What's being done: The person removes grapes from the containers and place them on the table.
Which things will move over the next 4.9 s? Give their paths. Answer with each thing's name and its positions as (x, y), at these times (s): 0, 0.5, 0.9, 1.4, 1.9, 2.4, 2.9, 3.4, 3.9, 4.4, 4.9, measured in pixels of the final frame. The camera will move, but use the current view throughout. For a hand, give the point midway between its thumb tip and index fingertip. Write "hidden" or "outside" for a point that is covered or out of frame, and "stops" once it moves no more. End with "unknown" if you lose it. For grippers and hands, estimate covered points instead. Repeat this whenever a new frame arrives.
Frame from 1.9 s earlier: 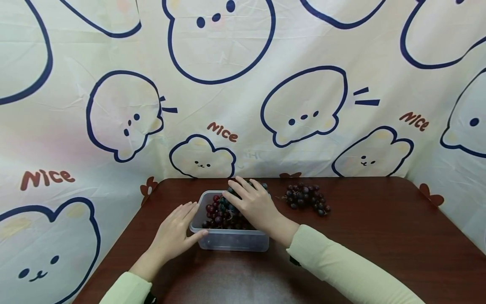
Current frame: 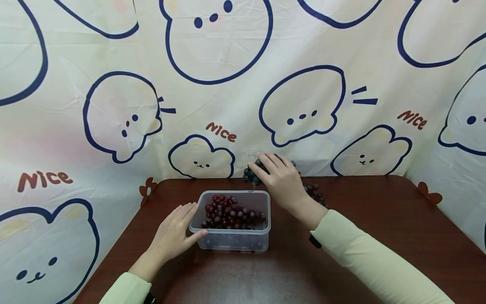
blue-black grape bunch: (269, 171) (286, 167) (303, 166) (322, 166) (340, 166) (355, 170) (367, 174) (374, 177) (374, 182) (373, 184) (368, 187)
right hand: (252, 167) (269, 160) (288, 158) (309, 160) (326, 160) (339, 161) (349, 165) (356, 169) (356, 173) (355, 175) (353, 178)

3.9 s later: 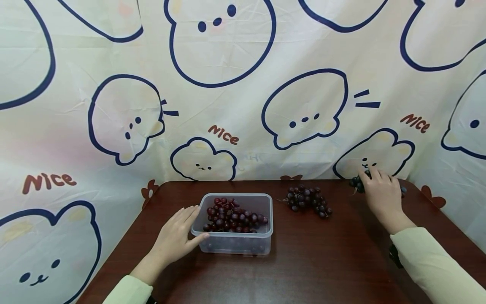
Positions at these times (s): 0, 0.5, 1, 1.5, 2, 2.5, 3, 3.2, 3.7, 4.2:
blue-black grape bunch: (377, 185) (376, 187) (371, 190) (368, 193) (364, 196) (363, 200) stops
right hand: (359, 176) (358, 178) (356, 181) (355, 184) (349, 184) (345, 185) (345, 190) stops

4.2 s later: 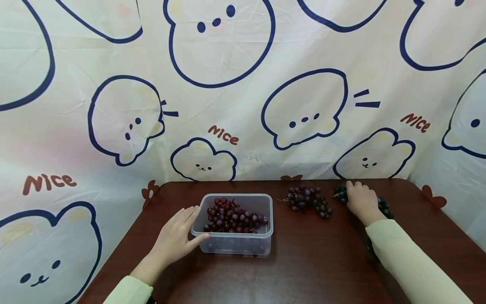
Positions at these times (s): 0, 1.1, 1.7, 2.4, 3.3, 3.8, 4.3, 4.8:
right hand: (345, 193) (346, 189) (344, 187) (323, 178) (283, 185) (259, 190) (241, 195) (233, 203)

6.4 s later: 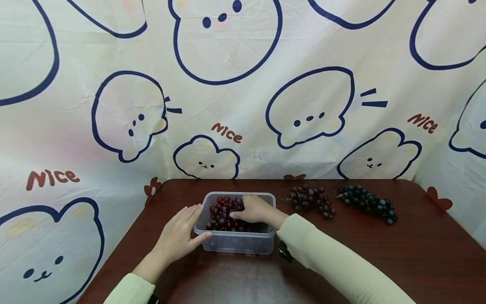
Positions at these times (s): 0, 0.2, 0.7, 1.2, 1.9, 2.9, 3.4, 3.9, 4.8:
right hand: (231, 206) (230, 206) (230, 209) (229, 212) (230, 214) (230, 216) (228, 205) (226, 202) (223, 203)

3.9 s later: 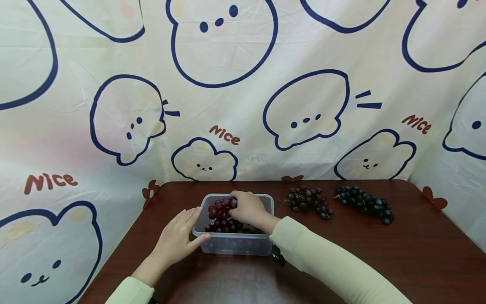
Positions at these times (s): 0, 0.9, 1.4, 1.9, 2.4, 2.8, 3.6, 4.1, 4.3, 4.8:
red-purple grape bunch: (232, 209) (229, 209) (231, 209) (234, 208) (234, 207) (235, 204) (237, 195) (243, 189) (246, 186) (258, 180)
right hand: (224, 204) (222, 204) (225, 203) (224, 201) (224, 200) (225, 197) (227, 187) (233, 180) (238, 176) (252, 169)

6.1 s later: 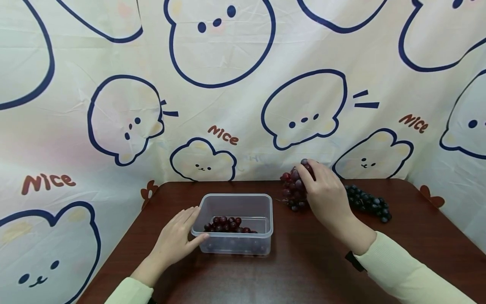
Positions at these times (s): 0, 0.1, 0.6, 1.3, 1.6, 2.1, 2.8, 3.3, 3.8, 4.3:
red-purple grape bunch: (299, 181) (302, 183) (315, 192) (320, 205) (319, 212) (315, 225) (311, 232) (307, 234) stops
right hand: (298, 170) (300, 171) (313, 181) (317, 194) (314, 200) (310, 217) (304, 222) (301, 223) (301, 224) (304, 227)

